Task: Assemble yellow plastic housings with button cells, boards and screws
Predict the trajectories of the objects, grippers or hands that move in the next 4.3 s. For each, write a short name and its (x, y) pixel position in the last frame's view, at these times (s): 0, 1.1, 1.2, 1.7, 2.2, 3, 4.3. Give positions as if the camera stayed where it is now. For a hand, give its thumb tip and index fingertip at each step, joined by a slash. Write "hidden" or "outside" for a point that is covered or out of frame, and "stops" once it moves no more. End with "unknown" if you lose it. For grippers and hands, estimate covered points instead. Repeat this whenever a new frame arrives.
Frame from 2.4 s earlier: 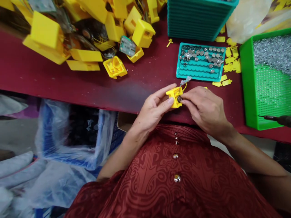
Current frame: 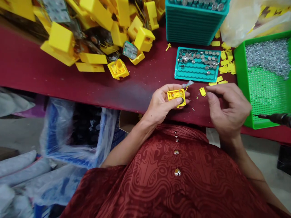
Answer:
yellow plastic housing: (177, 97) (178, 100) (176, 98) (162, 95) (164, 98) (173, 103) (176, 99)
small wired circuit board: (188, 84) (197, 88) (193, 86) (161, 99) (168, 110) (183, 103) (177, 114)
left hand: (189, 98)/(183, 89) (188, 103)/(187, 92) (187, 102)/(183, 89) (159, 92)/(170, 89) (169, 99)/(173, 87) (175, 95)/(181, 92) (181, 107)/(184, 90)
right hand: (208, 92)/(201, 92) (201, 75)/(192, 94) (194, 78)/(194, 87) (166, 102)/(161, 102) (173, 109)/(168, 112) (184, 104)/(180, 107) (184, 112)/(179, 119)

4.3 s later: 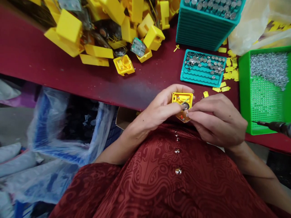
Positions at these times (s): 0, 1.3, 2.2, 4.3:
yellow plastic housing: (182, 101) (186, 100) (189, 98) (215, 99)
small wired circuit board: (184, 116) (187, 101) (190, 101) (214, 100)
gray electric screwdriver: (284, 128) (284, 128) (284, 128) outside
left hand: (187, 109)/(191, 93) (190, 110)/(192, 88) (197, 111)/(195, 88) (225, 101)/(217, 94)
right hand: (190, 114)/(185, 121) (191, 100)/(188, 101) (194, 99)/(189, 99) unknown

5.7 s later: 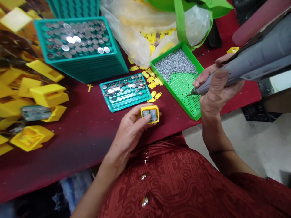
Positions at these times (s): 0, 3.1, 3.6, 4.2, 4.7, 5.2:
yellow plastic housing: (150, 114) (158, 122) (152, 114) (107, 124) (104, 121) (103, 121)
small wired circuit board: (150, 115) (158, 122) (152, 114) hidden hidden hidden
gray electric screwdriver: (248, 65) hidden (219, 85) (197, 112) stops
left hand: (158, 114)/(154, 106) (159, 121)/(162, 122) (151, 115)/(153, 102) (102, 121)/(112, 114) (102, 118)/(111, 111) (101, 119)/(111, 110)

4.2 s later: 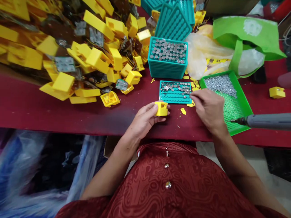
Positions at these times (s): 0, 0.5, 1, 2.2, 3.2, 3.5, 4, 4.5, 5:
left hand: (163, 105)/(165, 103) (162, 103)/(164, 102) (161, 104)/(164, 101) (162, 108)/(162, 101) (165, 110)/(163, 100) (165, 108)/(163, 99) (163, 108)/(161, 99) (165, 109)/(163, 100) (165, 108)/(164, 101)
right hand: (193, 96)/(188, 97) (187, 94)/(184, 93) (183, 91)/(182, 94) (179, 98)/(178, 100) (171, 103)/(172, 101) (171, 102)/(174, 101) (178, 99)/(175, 98) (166, 103)/(167, 101) (175, 95)/(179, 96)

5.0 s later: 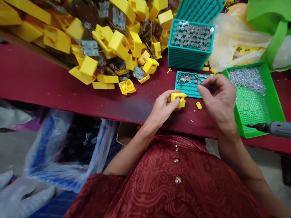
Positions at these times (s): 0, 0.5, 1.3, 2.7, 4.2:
yellow plastic housing: (178, 100) (165, 98) (176, 96) (181, 99) (186, 102)
small yellow battery cover: (199, 105) hidden hidden hidden (192, 102)
silver button cell: hidden hidden hidden (178, 98) (183, 101)
silver button cell: hidden hidden (177, 95) (182, 97) (187, 100)
left hand: (180, 100)/(179, 93) (166, 95)/(166, 91) (181, 98)/(178, 89) (188, 100)/(185, 94) (192, 105)/(187, 97)
right hand: (194, 86)/(197, 88) (182, 84)/(179, 89) (179, 96)/(178, 99) (185, 102)/(187, 102) (196, 102)/(195, 102)

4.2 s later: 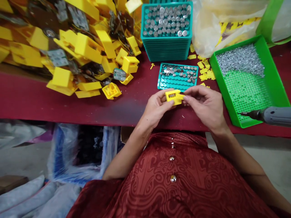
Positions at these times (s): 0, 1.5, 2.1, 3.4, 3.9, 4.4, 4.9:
yellow plastic housing: (173, 97) (176, 103) (184, 105) (179, 100) (179, 101) (179, 100) (177, 100)
small yellow battery cover: (180, 97) (177, 102) (185, 105) (180, 100) (192, 97) (179, 99) (177, 100)
silver button cell: (170, 96) hidden hidden hidden (176, 99) hidden hidden
silver button cell: (174, 95) hidden hidden hidden (180, 98) hidden hidden
left hand: (179, 101)/(175, 91) (181, 107)/(178, 97) (184, 110)/(186, 98) (179, 104)/(178, 92) (180, 105)/(178, 92) (180, 104)/(178, 93) (176, 100)/(177, 94)
right hand: (182, 96)/(183, 96) (176, 101)/(179, 99) (183, 104)/(188, 102) (183, 100)/(183, 102) (193, 98)/(194, 94) (182, 99)/(184, 97) (178, 99)/(180, 101)

